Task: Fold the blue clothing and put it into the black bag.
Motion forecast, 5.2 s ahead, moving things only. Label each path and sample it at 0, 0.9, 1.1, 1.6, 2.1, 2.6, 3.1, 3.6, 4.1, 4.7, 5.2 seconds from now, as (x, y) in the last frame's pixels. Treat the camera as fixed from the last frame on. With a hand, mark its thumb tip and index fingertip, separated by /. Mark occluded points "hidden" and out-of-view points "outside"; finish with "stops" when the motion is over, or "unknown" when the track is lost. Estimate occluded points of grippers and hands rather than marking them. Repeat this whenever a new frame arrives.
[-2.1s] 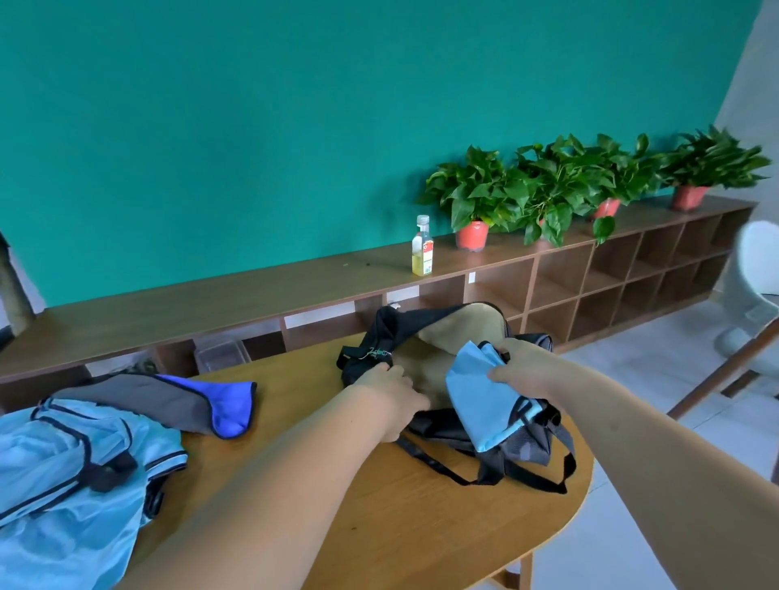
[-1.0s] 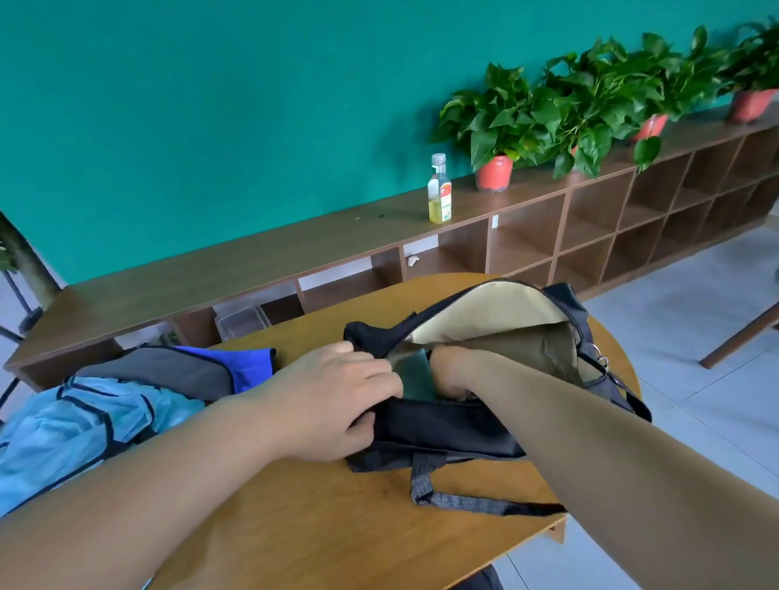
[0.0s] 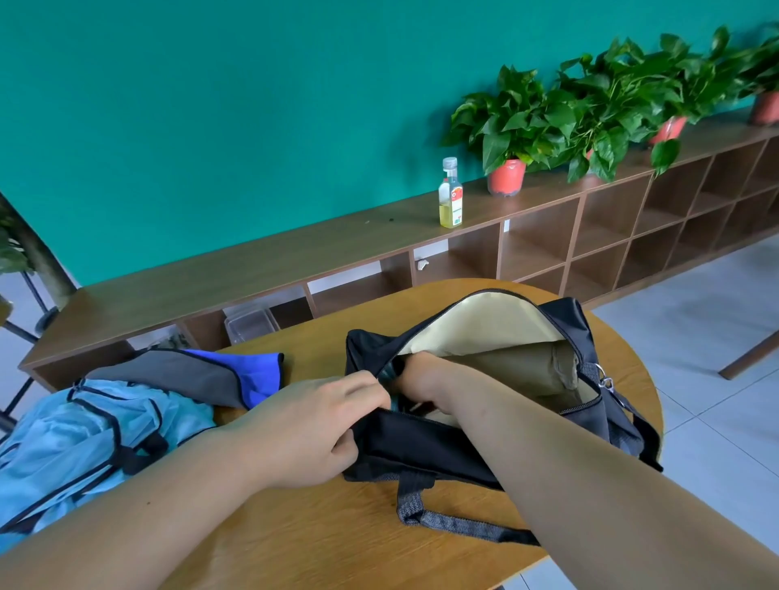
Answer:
black duffel bag: (497, 395) (491, 399) (474, 411) (505, 357) (507, 373) (490, 368) (491, 373) (502, 361) (492, 359) (497, 359) (499, 350)
folded light blue vest: (397, 395) (385, 383) (425, 356) stops
left hand: (350, 428)/(387, 411) (339, 429)/(368, 412) (340, 416)/(370, 396) (378, 383)/(413, 359) (405, 382)/(433, 329) (322, 445)/(349, 384) (313, 477)/(336, 416) (436, 420)/(458, 378) (427, 430)/(466, 421) (442, 389)/(441, 364) (413, 414)/(418, 348)
right hand: (402, 388)/(405, 392) (409, 416)/(381, 390) (430, 416)/(429, 367) (539, 361)/(518, 291) (475, 347)/(452, 309) (367, 367)/(358, 361) (437, 434)/(450, 372) (480, 417)/(472, 390) (498, 312)/(514, 246) (529, 384)/(530, 281) (428, 377)/(414, 300)

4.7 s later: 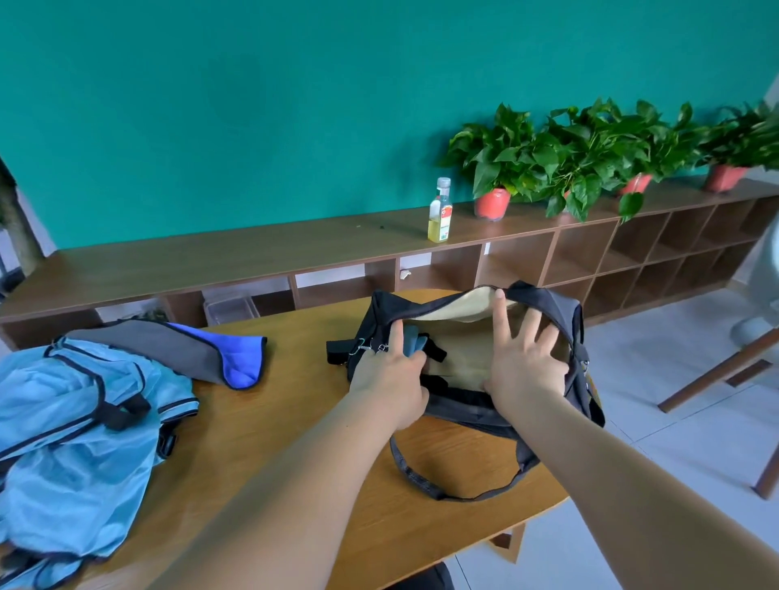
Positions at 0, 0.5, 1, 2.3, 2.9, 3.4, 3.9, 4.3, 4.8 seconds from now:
light blue vest with black trim: (79, 468) (79, 468) (79, 468) (146, 397) (251, 442) (251, 444) (262, 450) (266, 448) (260, 451)
left hand: (420, 379)/(420, 357) (392, 396)/(404, 338) (166, 459)/(178, 403) (68, 448)/(47, 456) (231, 512)/(222, 483) (209, 508)/(207, 466) (200, 514)/(195, 489) (226, 519)/(212, 490) (222, 518)/(216, 507)
right hand: (495, 384)/(506, 291) (410, 364)/(407, 294) (238, 425)/(199, 364) (215, 342)/(204, 328) (338, 442)/(313, 421) (324, 461)/(284, 413) (345, 432)/(335, 427) (254, 503)/(261, 485) (285, 484)/(283, 424)

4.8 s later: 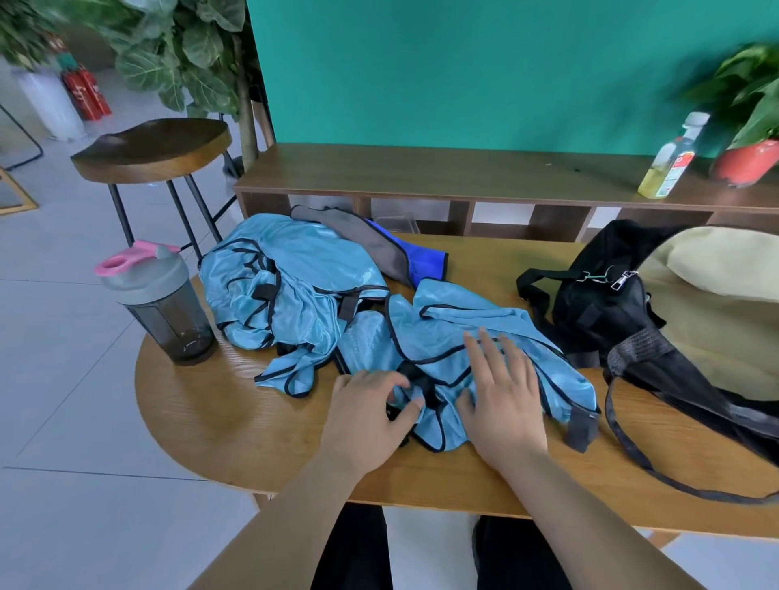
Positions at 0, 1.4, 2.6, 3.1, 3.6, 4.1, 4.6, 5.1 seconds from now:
light blue vest with black trim: (444, 353) (454, 376) (451, 380) (453, 378) (450, 377) (452, 382) (440, 395) (443, 399)
left hand: (421, 395)/(410, 384) (433, 408)/(399, 423) (422, 402)/(412, 383) (431, 329)/(417, 327) (431, 345)/(417, 333) (421, 406)/(437, 367) (423, 380)/(425, 391) (426, 386)/(425, 376)
right hand: (468, 389)/(479, 334) (599, 373)/(576, 387) (461, 394)/(468, 398) (492, 386)/(489, 374) (486, 387)/(481, 389) (452, 404)/(459, 368) (469, 392)/(465, 381) (478, 393)/(468, 378)

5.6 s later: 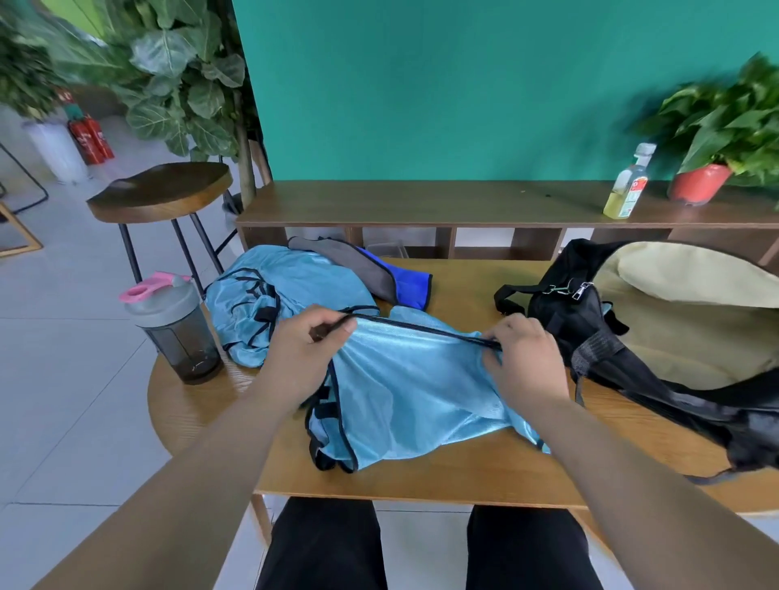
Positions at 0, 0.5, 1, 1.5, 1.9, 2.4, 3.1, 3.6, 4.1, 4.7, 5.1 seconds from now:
light blue vest with black trim: (408, 389) (401, 367) (406, 358) (406, 359) (414, 350) (440, 390) (465, 387) (445, 378) (435, 390) stops
left hand: (353, 323)/(353, 327) (299, 299)/(303, 304) (297, 298)/(300, 309) (291, 298)/(296, 307) (293, 286)/(294, 290) (343, 370)/(341, 371) (383, 366)/(381, 365) (325, 329)/(331, 335) (316, 375)/(321, 380) (313, 367)/(319, 371) (309, 369)/(319, 368)
right hand: (490, 353)/(487, 342) (544, 320)/(536, 314) (554, 298)/(535, 315) (558, 298)/(560, 333) (580, 278)/(567, 284) (530, 365)/(537, 376) (577, 384)/(576, 394) (571, 357)/(562, 355) (558, 374)/(551, 387) (570, 370)/(559, 389) (569, 369)/(558, 392)

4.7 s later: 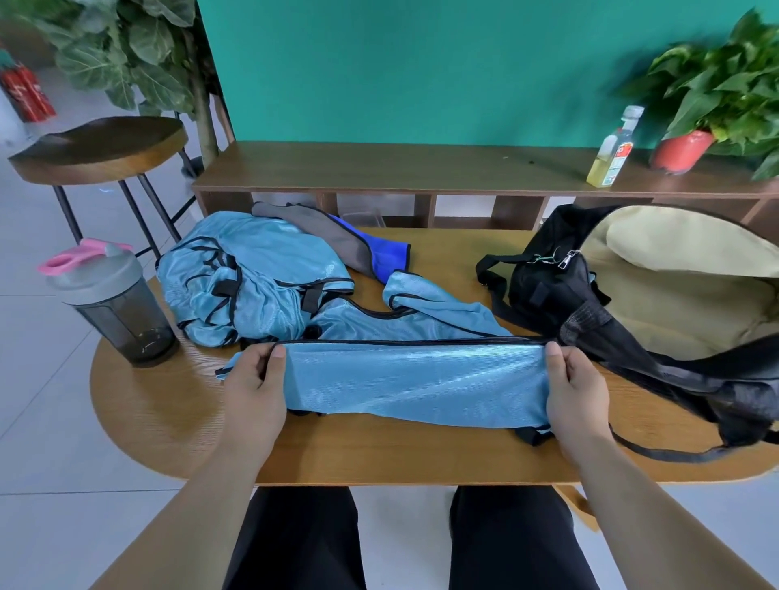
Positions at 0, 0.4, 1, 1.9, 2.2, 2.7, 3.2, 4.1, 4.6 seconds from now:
light blue vest with black trim: (414, 365) (414, 364) (414, 365) (435, 90) (435, 23) (414, 152) outside (402, 369) (413, 398)
left hand: (278, 346)/(286, 350) (274, 347)/(286, 347) (287, 345)/(294, 355) outside outside outside outside (248, 408)/(247, 416) (243, 436)/(240, 446)
right hand: (556, 343)/(543, 363) (555, 342)/(542, 366) (533, 351)/(533, 357) outside outside outside outside (569, 398)/(563, 399) (583, 411)/(581, 420)

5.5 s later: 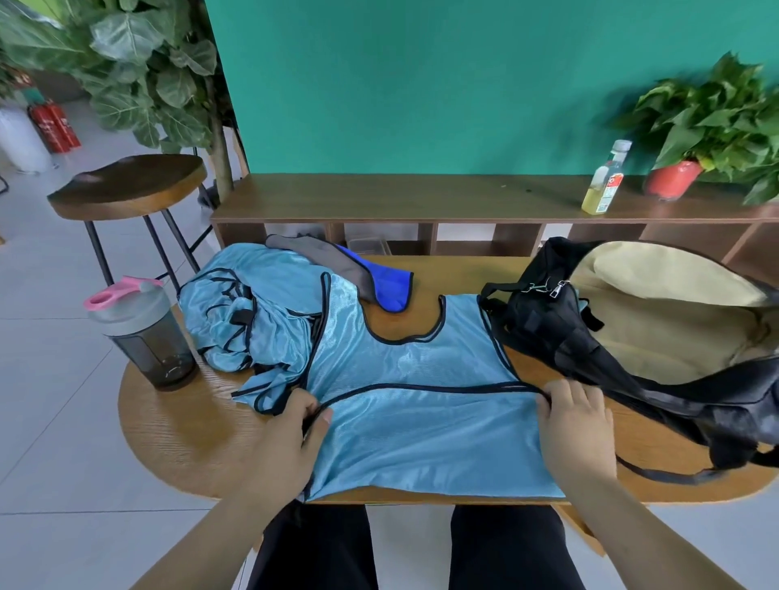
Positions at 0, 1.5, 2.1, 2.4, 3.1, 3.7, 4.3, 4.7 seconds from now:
light blue vest with black trim: (426, 414) (427, 459) (420, 437) (424, 449) (426, 441) (431, 444) (430, 441) (440, 452)
left hand: (328, 411)/(315, 422) (328, 456)/(312, 481) (334, 360)/(332, 368) (336, 408)/(327, 363) (337, 374)/(346, 355) (347, 394)/(352, 366) (353, 388)/(343, 351) (375, 408)/(378, 367)
right hand: (548, 397)/(549, 396) (540, 449)/(543, 453) (506, 364)/(511, 359) (506, 392)/(511, 381) (504, 361)/(504, 357) (510, 373)/(512, 368) (517, 369)/(517, 366) (512, 390)/(510, 381)

